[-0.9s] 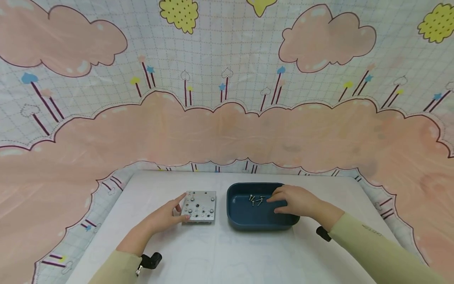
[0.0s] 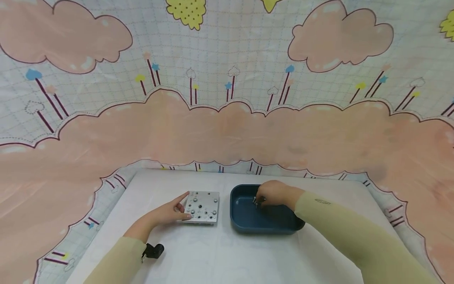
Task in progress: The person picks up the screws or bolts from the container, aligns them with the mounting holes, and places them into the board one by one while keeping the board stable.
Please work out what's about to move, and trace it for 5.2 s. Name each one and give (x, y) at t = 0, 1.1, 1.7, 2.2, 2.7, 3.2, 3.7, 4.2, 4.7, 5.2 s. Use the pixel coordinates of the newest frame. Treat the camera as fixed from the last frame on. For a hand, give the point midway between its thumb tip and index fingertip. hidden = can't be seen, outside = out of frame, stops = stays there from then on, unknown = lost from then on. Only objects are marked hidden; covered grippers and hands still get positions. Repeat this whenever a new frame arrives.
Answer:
small silver screw: hidden hidden hidden (257, 206) (255, 199) (248, 196) (232, 190) (213, 188) (198, 189) (195, 190)
right hand: (255, 205) (253, 207) (253, 209) (251, 206) (248, 204) (242, 198) (226, 191) (207, 188) (193, 187) (191, 190)

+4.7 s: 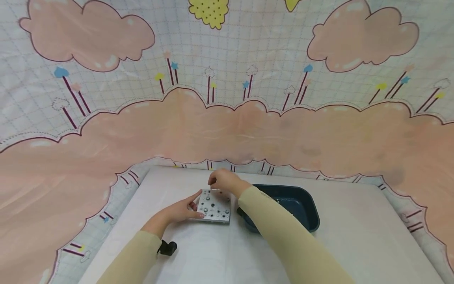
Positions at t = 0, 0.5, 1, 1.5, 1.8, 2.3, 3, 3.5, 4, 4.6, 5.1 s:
right hand: (206, 186) (203, 188) (203, 192) (207, 185) (219, 181) (257, 190) (273, 202) (272, 204) (274, 205) (268, 203) (265, 198)

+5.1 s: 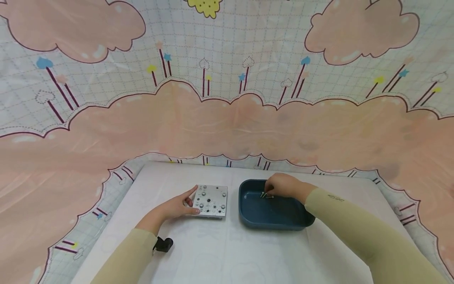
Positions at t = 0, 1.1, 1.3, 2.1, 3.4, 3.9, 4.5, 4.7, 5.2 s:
small silver screw: (266, 194) (229, 184) (222, 185) (216, 186) stops
right hand: (261, 194) (223, 183) (217, 184) (211, 186) (226, 181) (263, 188) (270, 193) stops

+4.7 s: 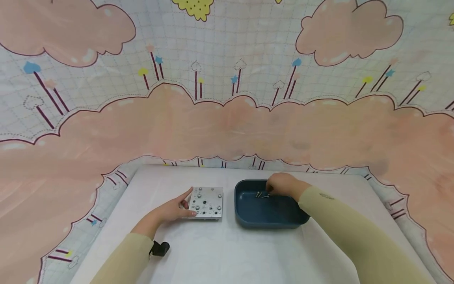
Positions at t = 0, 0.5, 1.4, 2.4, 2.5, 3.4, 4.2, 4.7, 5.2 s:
small silver screw: hidden hidden hidden (258, 189) (253, 189) (207, 188) (196, 190) stops
right hand: (264, 194) (264, 194) (266, 199) (252, 190) (248, 189) (202, 186) (190, 189) stops

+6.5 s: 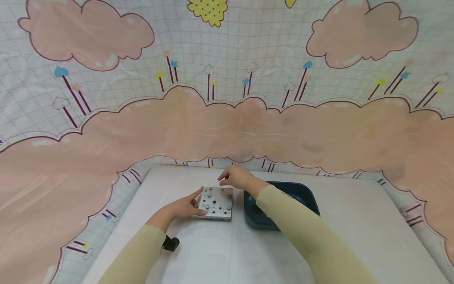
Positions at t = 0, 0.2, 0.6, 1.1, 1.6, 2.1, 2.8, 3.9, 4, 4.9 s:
right hand: (214, 182) (225, 184) (258, 190) (269, 196) (273, 197) (270, 199) (273, 201) (270, 202) stops

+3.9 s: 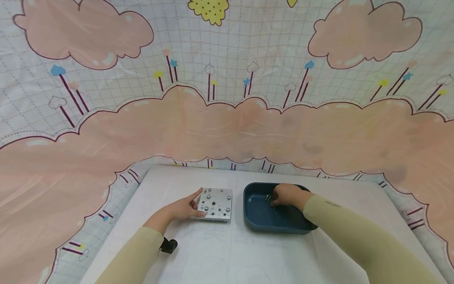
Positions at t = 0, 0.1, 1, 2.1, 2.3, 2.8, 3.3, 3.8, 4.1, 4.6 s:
small silver screw: hidden hidden (269, 200) (266, 199) (264, 197) (250, 195) (230, 194) (211, 197) (203, 199) (203, 201)
right hand: (270, 204) (269, 204) (266, 204) (262, 199) (259, 196) (244, 192) (225, 193) (205, 195) (198, 198) (198, 199)

